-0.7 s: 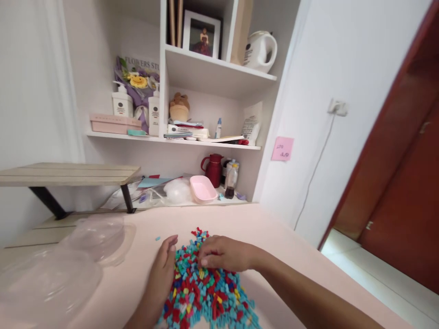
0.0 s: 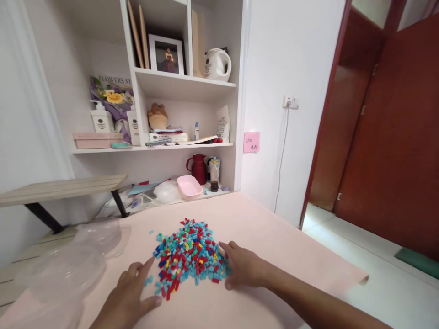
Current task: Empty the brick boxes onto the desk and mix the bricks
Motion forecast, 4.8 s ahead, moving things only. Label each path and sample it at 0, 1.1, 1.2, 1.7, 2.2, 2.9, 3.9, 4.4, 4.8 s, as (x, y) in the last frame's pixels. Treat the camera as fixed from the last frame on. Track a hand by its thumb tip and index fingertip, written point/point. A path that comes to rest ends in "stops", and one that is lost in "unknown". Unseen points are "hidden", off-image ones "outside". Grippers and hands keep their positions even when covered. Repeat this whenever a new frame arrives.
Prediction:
left hand: (153, 293)/(155, 258) (161, 265)/(164, 236) (161, 266)/(163, 235) (182, 239)/(180, 232) (161, 235)/(164, 224) (177, 229)/(180, 230) (176, 307)/(170, 256) (179, 241)/(178, 232) (169, 248)/(169, 225)
right hand: (229, 289)/(217, 244) (216, 244)/(205, 223) (217, 248)/(205, 224) (186, 242)/(180, 235) (204, 220)/(196, 218) (186, 227)/(178, 229) (217, 298)/(208, 249) (187, 246)/(179, 241) (198, 237)/(187, 226)

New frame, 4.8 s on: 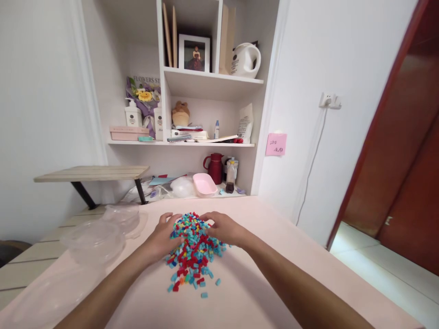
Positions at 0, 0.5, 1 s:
left hand: (180, 240)/(182, 218) (189, 300)/(196, 309) (168, 244)/(176, 243)
right hand: (208, 235)/(198, 221) (216, 301)/(202, 298) (229, 225)/(223, 220)

